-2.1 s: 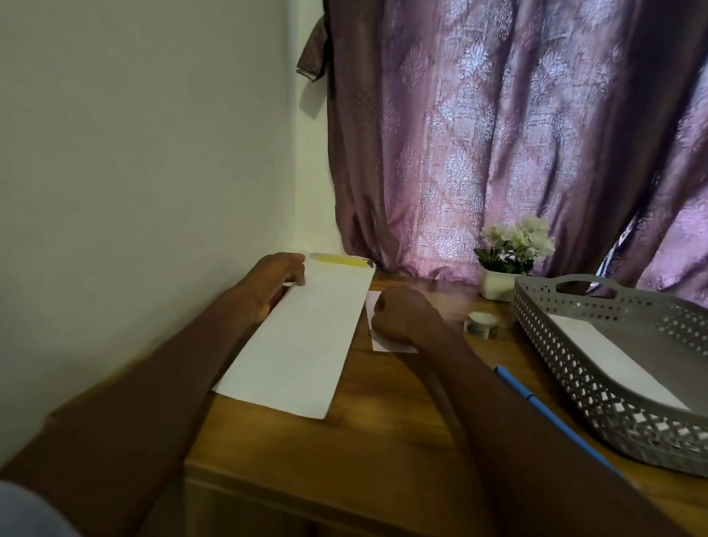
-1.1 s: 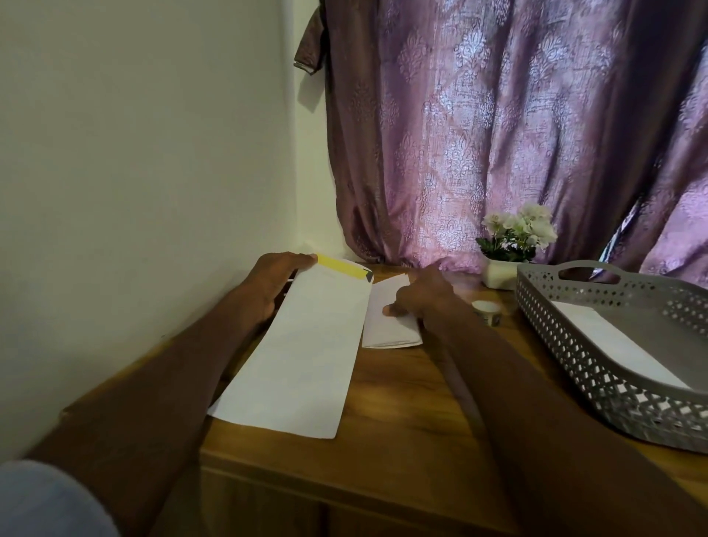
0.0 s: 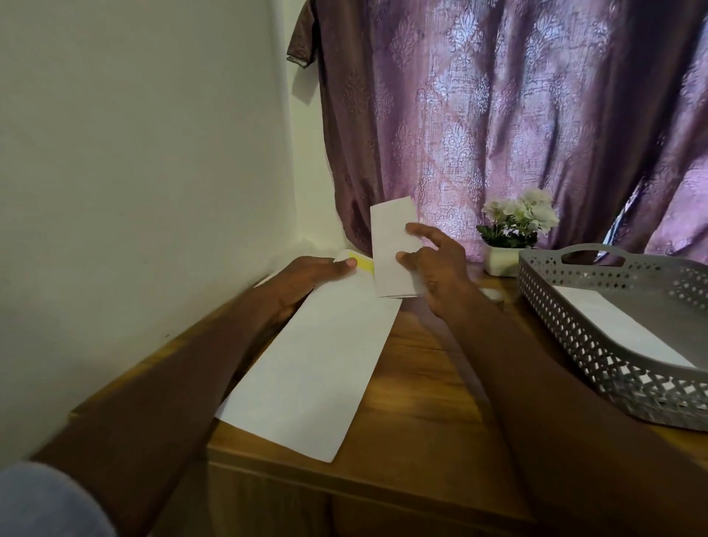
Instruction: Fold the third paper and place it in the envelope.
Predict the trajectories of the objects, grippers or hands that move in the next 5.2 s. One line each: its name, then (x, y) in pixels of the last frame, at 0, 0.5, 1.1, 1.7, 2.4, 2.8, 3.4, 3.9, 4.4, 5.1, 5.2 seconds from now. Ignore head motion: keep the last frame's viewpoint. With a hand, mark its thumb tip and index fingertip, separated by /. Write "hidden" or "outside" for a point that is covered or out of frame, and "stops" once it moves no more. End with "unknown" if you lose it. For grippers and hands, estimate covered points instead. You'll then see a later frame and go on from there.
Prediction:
folded white paper: (396, 248) (411, 223) (409, 220) (378, 229) (385, 252) (391, 245) (391, 251) (386, 258) stops
left hand: (355, 267)/(354, 278) (369, 283)/(371, 285) (368, 285)/(368, 286) (370, 276)/(368, 275) stops
right hand: (397, 260)/(404, 230) (409, 258)/(405, 230) (409, 258)/(403, 232) (384, 234)/(378, 237) (389, 256)/(401, 259) (399, 253)/(401, 258) (397, 264)/(399, 261) stops

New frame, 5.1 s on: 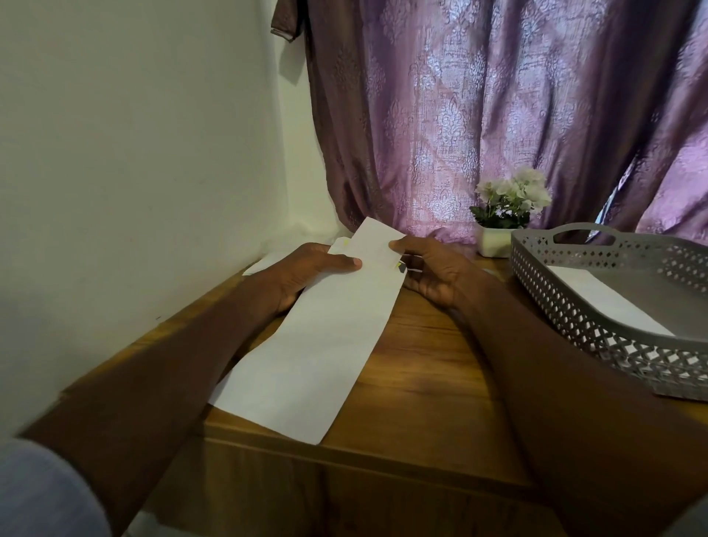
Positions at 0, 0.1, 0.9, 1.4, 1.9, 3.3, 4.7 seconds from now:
long white envelope: (325, 332) (327, 332) (334, 330) (335, 332) (336, 334) (339, 337) (336, 329)
left hand: (361, 262)/(360, 262) (361, 259)/(360, 262) (355, 260)/(359, 263) (360, 259)/(359, 263) (360, 264)/(360, 268) (351, 247)/(353, 265) (342, 245)/(340, 258)
right hand: (389, 245)/(390, 245) (392, 244)/(391, 243) (396, 244)/(395, 246) (396, 248)/(396, 248) (387, 265)/(390, 249) (381, 255)/(380, 245) (374, 266)/(377, 255)

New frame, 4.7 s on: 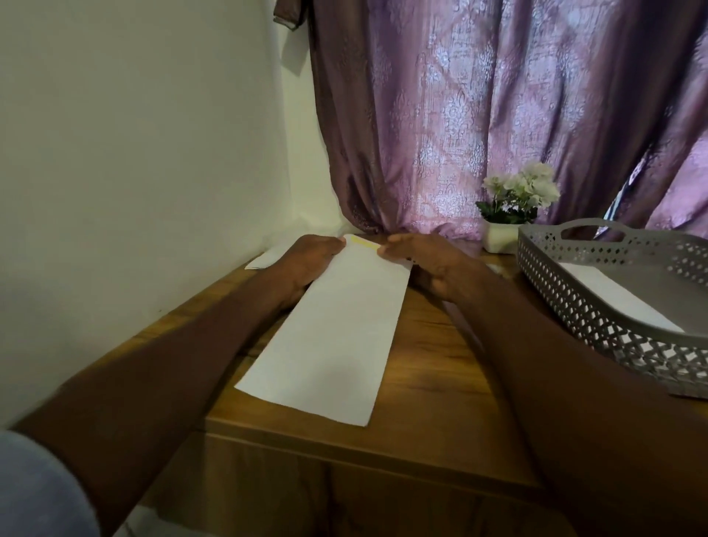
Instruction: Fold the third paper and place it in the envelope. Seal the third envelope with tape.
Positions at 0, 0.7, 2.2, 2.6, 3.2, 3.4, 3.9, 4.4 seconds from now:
long white envelope: (340, 324) (342, 335) (367, 328) (379, 329) (364, 285) (363, 285) (350, 270) (339, 331)
left hand: (346, 239)/(344, 252) (355, 245)/(352, 238) (305, 226)/(320, 232) (351, 244)/(343, 253) (311, 221)/(306, 238) (304, 223)/(302, 233) (274, 274)/(274, 262) (304, 290)/(306, 278)
right hand: (379, 260)/(382, 249) (372, 263)/(369, 248) (385, 254)/(385, 239) (371, 253)/(370, 248) (375, 293)/(383, 296) (407, 288)/(402, 291) (433, 256)/(397, 244) (390, 310)/(379, 291)

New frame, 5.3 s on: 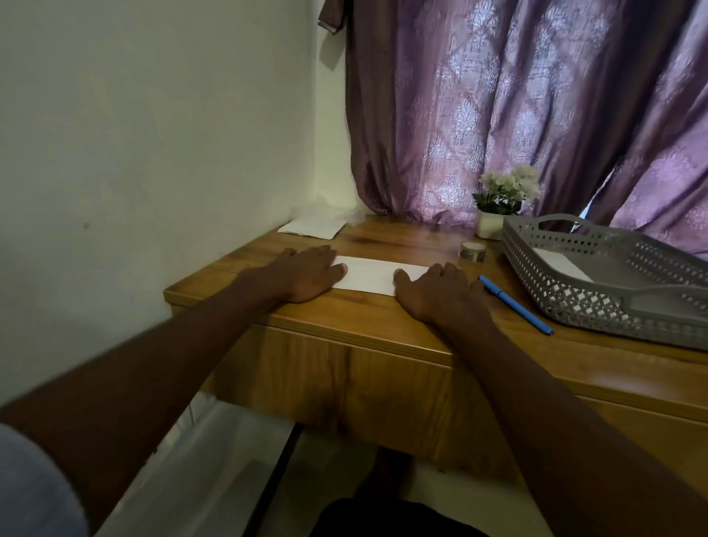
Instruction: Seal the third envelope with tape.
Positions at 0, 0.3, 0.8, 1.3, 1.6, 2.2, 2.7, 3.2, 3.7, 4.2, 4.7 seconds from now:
small tape roll: (472, 251) (472, 251) (472, 251) (450, 238) (437, 231) (412, 216) (417, 222) hidden hidden hidden hidden
left hand: (343, 263)/(336, 246) (341, 264)/(332, 249) (340, 258)/(340, 248) (396, 231)/(390, 231) (404, 226)/(405, 225) (403, 206)/(406, 208) (398, 210)/(402, 210) (399, 212)/(400, 213) (411, 213)/(409, 217) (411, 211)/(406, 218) (407, 205)/(403, 213)
right hand: (402, 270)/(439, 268) (385, 270)/(402, 259) (396, 264)/(414, 255) (456, 251)/(460, 239) (452, 244)/(454, 231) (412, 215)/(412, 210) (416, 221)/(418, 217) (459, 242)/(468, 235) (407, 216)/(413, 221) stops

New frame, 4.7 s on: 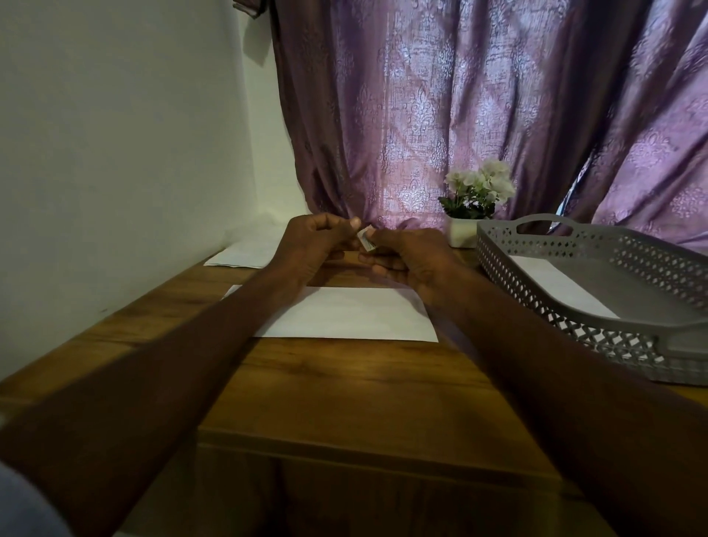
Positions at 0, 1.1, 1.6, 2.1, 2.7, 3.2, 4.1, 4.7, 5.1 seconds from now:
long white envelope: (329, 312) (329, 312) (329, 312) (329, 312) (329, 312) (329, 312) (329, 312) (301, 306) (301, 305)
small piece of printed tape: (367, 238) (352, 241) (352, 245) (327, 238) (357, 232) (356, 241) (388, 245) (383, 281) (391, 286)
left hand: (358, 222)/(356, 231) (351, 222)/(352, 225) (353, 226)/(347, 230) (324, 223)/(322, 228) (354, 217)/(352, 226) (353, 222)/(350, 230) (371, 252)/(368, 246) (363, 292)/(366, 287) (370, 290)/(378, 280)
right hand: (366, 233)/(373, 239) (350, 229)/(363, 237) (345, 240)/(362, 250) (353, 233)/(373, 247) (352, 241)/(363, 234) (362, 245)/(364, 252) (388, 246)/(379, 242) (383, 276)/(390, 263) (389, 280)/(399, 258)

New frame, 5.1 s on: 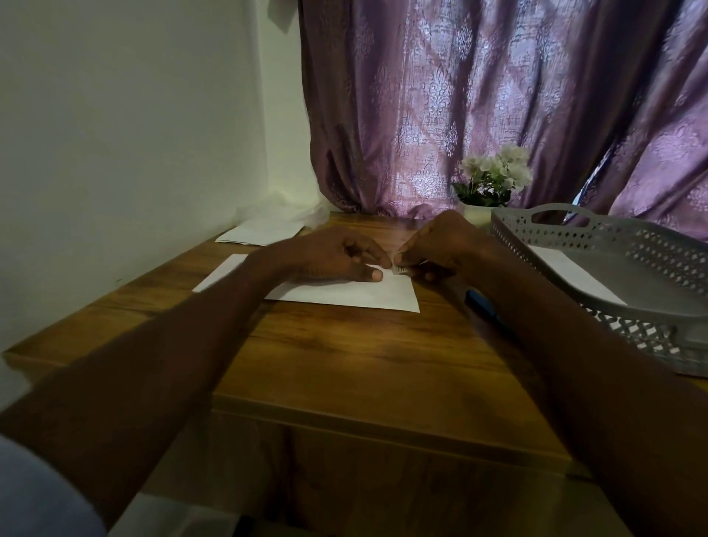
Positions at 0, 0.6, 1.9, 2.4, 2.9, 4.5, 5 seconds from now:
small piece of printed tape: (402, 269) (401, 288) (402, 297) (403, 298) (403, 299) (402, 298) hidden
left hand: (381, 272)/(389, 263) (379, 274)/(385, 262) (393, 270)/(387, 272) (385, 284)/(382, 268) (383, 279)/(383, 268) (390, 286)/(391, 274) unknown
right hand: (400, 263)/(411, 241) (405, 293)/(399, 286) (401, 304)/(407, 288) (392, 298)/(411, 295) (389, 293)/(413, 293) (398, 288)/(415, 291) (385, 303)/(414, 295)

